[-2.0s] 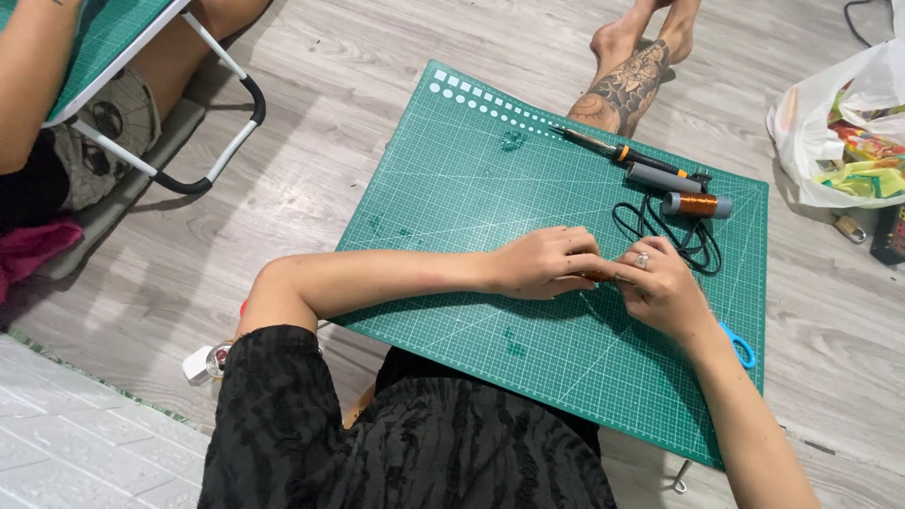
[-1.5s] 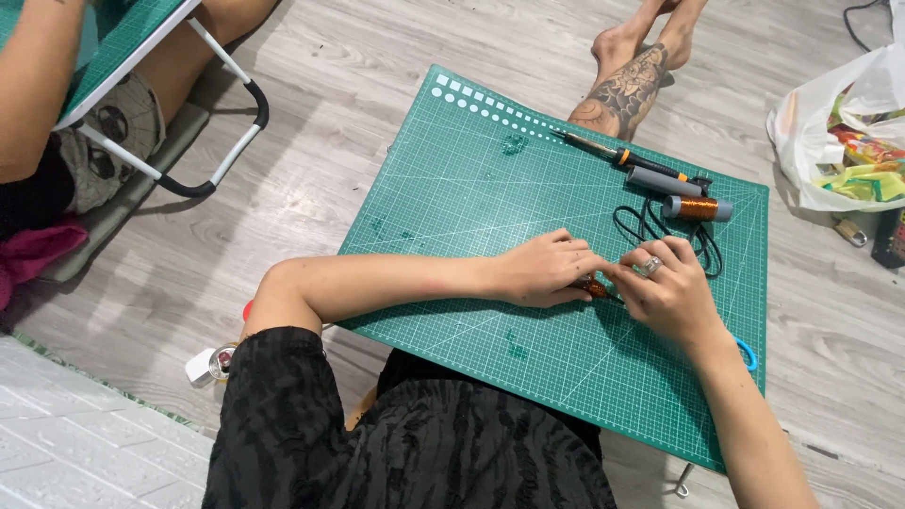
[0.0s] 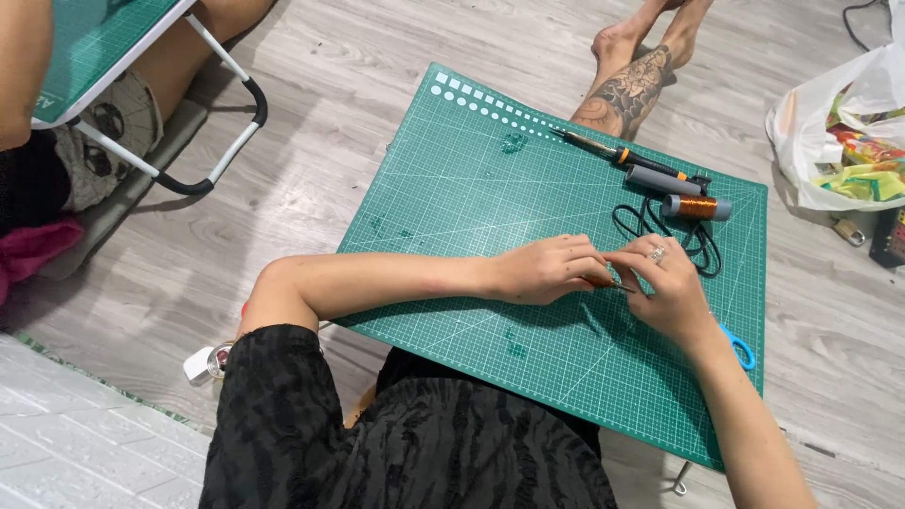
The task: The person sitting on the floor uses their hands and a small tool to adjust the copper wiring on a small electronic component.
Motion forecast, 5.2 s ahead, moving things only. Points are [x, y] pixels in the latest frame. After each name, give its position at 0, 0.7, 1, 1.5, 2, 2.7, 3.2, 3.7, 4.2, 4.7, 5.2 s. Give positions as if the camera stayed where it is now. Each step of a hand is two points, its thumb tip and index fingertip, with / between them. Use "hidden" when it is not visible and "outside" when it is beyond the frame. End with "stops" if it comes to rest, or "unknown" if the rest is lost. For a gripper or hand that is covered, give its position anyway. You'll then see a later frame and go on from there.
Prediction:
left hand: [599, 287]/[611, 278] [587, 288]/[590, 274] [591, 287]/[589, 276] [585, 290]/[590, 271] [580, 291]/[591, 269] [583, 292]/[588, 270] [582, 292]/[589, 272] [580, 287]/[588, 269] [581, 284]/[587, 269] [583, 287]/[586, 275] [589, 276]/[588, 267]
right hand: [618, 259]/[605, 256] [609, 286]/[621, 286] [605, 300]/[608, 293] [593, 297]/[604, 293] [593, 284]/[617, 293] [588, 286]/[619, 300] [590, 286]/[618, 301] [589, 283]/[615, 301] [590, 283]/[609, 301] stops

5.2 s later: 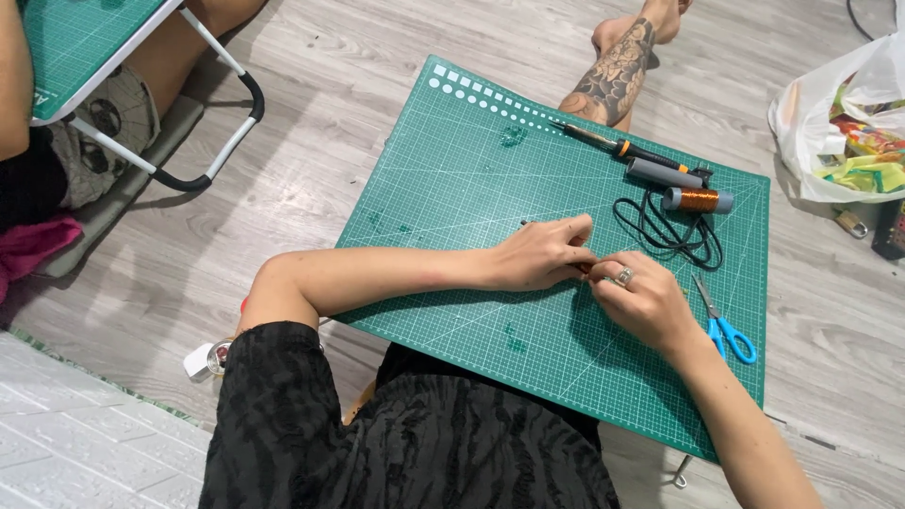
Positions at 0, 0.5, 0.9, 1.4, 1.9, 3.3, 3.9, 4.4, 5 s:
right hand: [594, 274]/[603, 293] [587, 280]/[600, 295] [592, 273]/[606, 293] [593, 275]/[606, 293] [591, 276]/[603, 293] [592, 274]/[606, 291] [596, 270]/[610, 289] [590, 277]/[599, 293] [579, 289]/[601, 306]

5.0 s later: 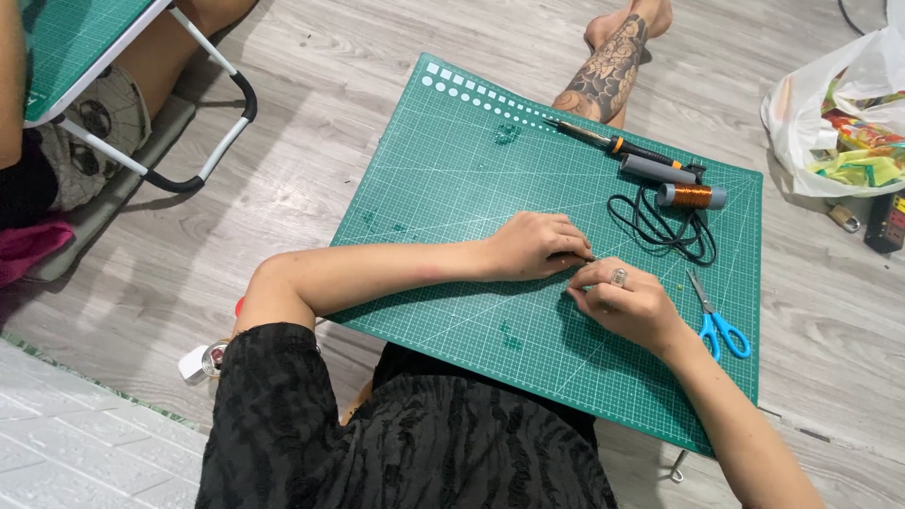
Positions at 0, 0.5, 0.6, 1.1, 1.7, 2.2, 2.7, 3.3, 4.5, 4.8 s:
small motor armature with copper windings: [567, 256] [568, 255] [569, 252] [569, 245] [569, 237] [568, 241] [568, 240] [571, 238] [570, 226] [562, 225]
left hand: [579, 255]/[579, 255] [578, 254]/[579, 249] [579, 248]/[581, 242] [570, 242]/[577, 235] [567, 235]/[573, 228] [568, 271]/[578, 235] [575, 243]/[571, 233] [574, 241]/[576, 234] [588, 235]/[594, 217] [577, 208]/[582, 216]
right hand: [575, 284]/[598, 302] [581, 268]/[567, 254] [578, 271]/[559, 256] [577, 275]/[565, 261] [566, 276]/[561, 263] [595, 259]/[598, 245] [582, 254]/[584, 242] [583, 251]/[580, 244] [590, 248]/[589, 235] [574, 256]/[594, 229]

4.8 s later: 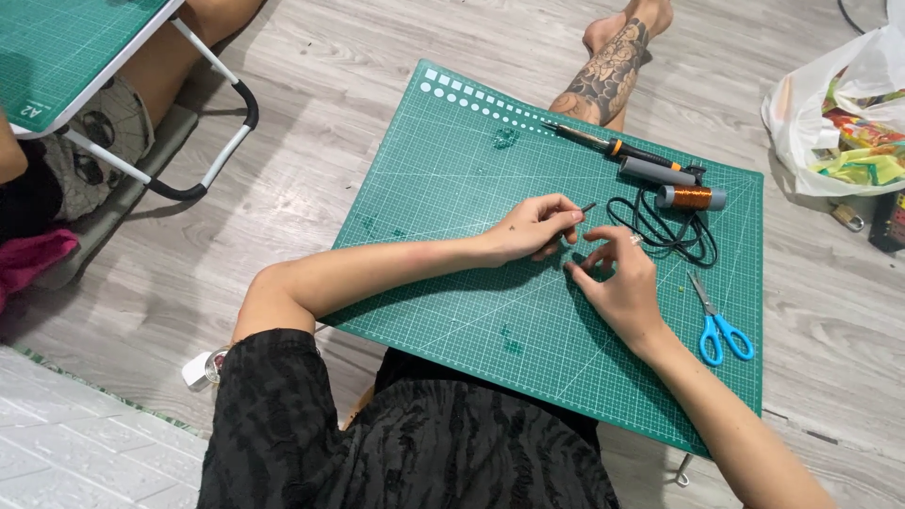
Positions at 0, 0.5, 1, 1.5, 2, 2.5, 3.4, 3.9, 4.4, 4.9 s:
small motor armature with copper windings: [560, 230] [552, 225] [531, 235] [534, 235] [533, 233] [529, 228] [529, 231] [523, 234] [518, 217] [520, 231]
left hand: [574, 213]/[579, 220] [569, 199]/[569, 213] [550, 190]/[559, 206] [544, 193]/[553, 207] [520, 186]/[537, 199] [517, 180]/[531, 191] [513, 181]/[527, 194] [530, 187]/[540, 200] [502, 169]/[518, 181] [536, 184]/[541, 200]
right hand: [572, 261]/[591, 234] [564, 265]/[560, 261] [543, 283]/[531, 284] [541, 283]/[529, 285] [533, 281]/[537, 285] [543, 287]/[550, 288] [532, 316]/[523, 293] [587, 272]/[588, 277] [550, 298]/[526, 289] [624, 274]/[602, 278]

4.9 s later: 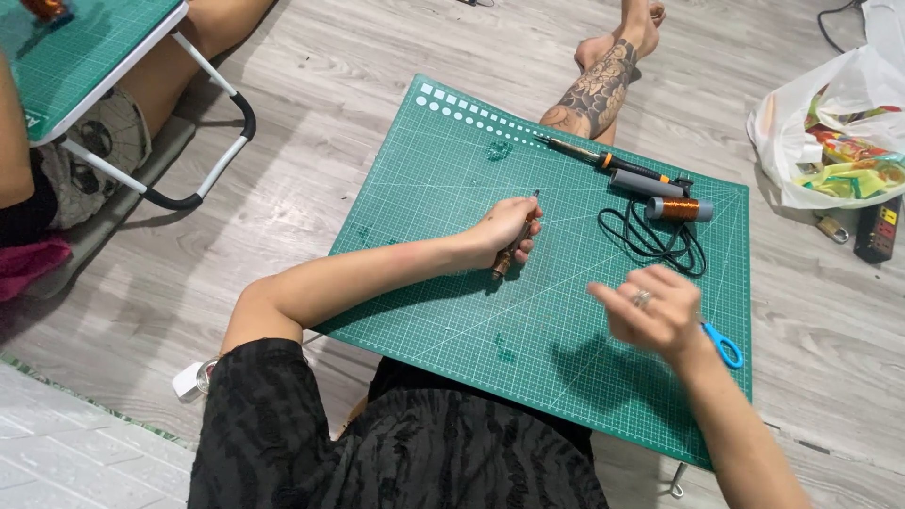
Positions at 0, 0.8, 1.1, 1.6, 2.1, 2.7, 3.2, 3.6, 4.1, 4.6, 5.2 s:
right hand: [615, 285]/[594, 289] [599, 297]/[589, 295] [553, 304]/[547, 268] [542, 281]/[538, 272] [522, 308]/[516, 302] [615, 266]/[586, 270] [554, 314]/[528, 308] [575, 301]/[562, 299] [640, 273]/[614, 264] [572, 269]/[562, 251] [547, 274]/[547, 270]

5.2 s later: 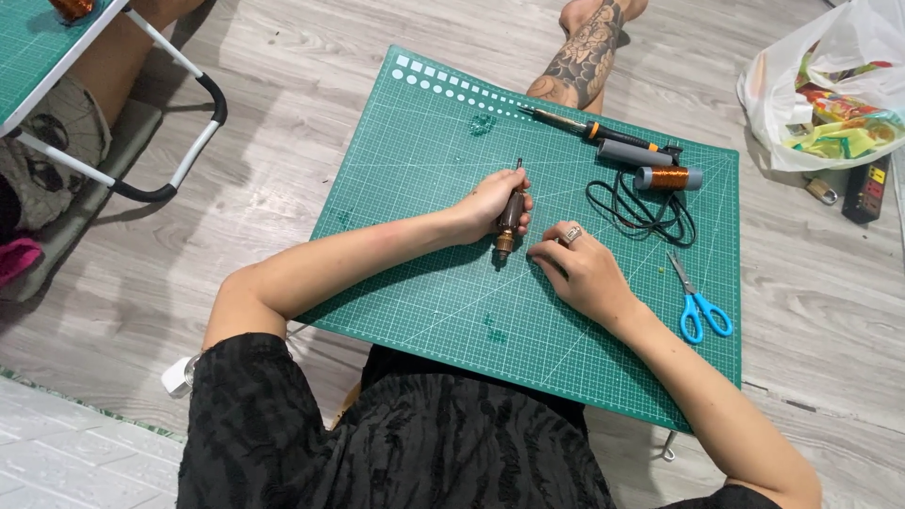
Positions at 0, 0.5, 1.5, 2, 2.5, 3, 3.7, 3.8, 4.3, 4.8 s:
small motor armature with copper windings: [511, 213] [510, 213] [512, 213] [507, 199] [499, 193] [495, 184] [505, 200] [505, 202] [488, 187] [473, 173]
left hand: [517, 167]/[524, 182] [512, 166]/[521, 182] [512, 167]/[523, 180] [486, 158]/[498, 167] [479, 151]/[492, 161] [469, 143]/[483, 152] [522, 162]/[527, 179] [527, 165]/[531, 184] [500, 142]/[506, 158] [483, 128]/[488, 141]
right hand: [534, 254]/[534, 250] [531, 250]/[534, 249] [594, 244]/[582, 258] [551, 279]/[534, 283] [566, 281]/[546, 279] [539, 289]/[521, 289] [622, 244]/[616, 249] [620, 247]/[618, 254] [646, 252]/[680, 234] [644, 258]/[662, 247]

